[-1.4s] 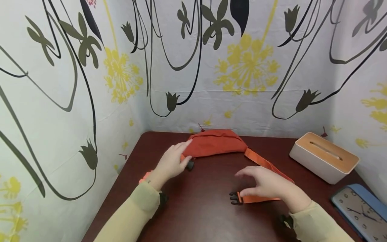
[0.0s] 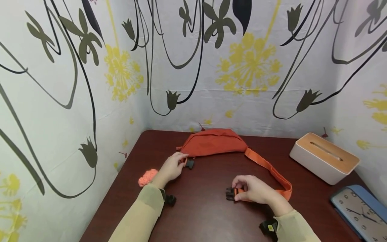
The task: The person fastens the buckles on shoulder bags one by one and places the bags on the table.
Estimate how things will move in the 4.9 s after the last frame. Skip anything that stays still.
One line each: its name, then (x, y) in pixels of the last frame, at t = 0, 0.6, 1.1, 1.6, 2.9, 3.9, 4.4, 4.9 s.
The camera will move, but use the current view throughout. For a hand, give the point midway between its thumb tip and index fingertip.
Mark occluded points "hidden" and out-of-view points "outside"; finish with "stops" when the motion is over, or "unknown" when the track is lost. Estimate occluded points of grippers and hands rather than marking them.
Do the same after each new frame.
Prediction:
right hand: (237, 193) (237, 188) (237, 187) (235, 185) (225, 177) (217, 172) (214, 170) (207, 167)

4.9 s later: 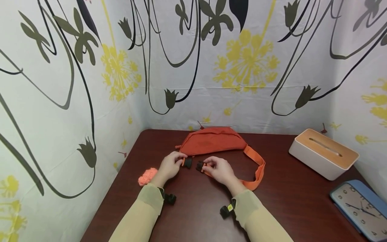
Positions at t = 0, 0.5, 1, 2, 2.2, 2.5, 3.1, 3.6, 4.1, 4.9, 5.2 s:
right hand: (207, 166) (204, 164) (201, 163) (196, 162) stops

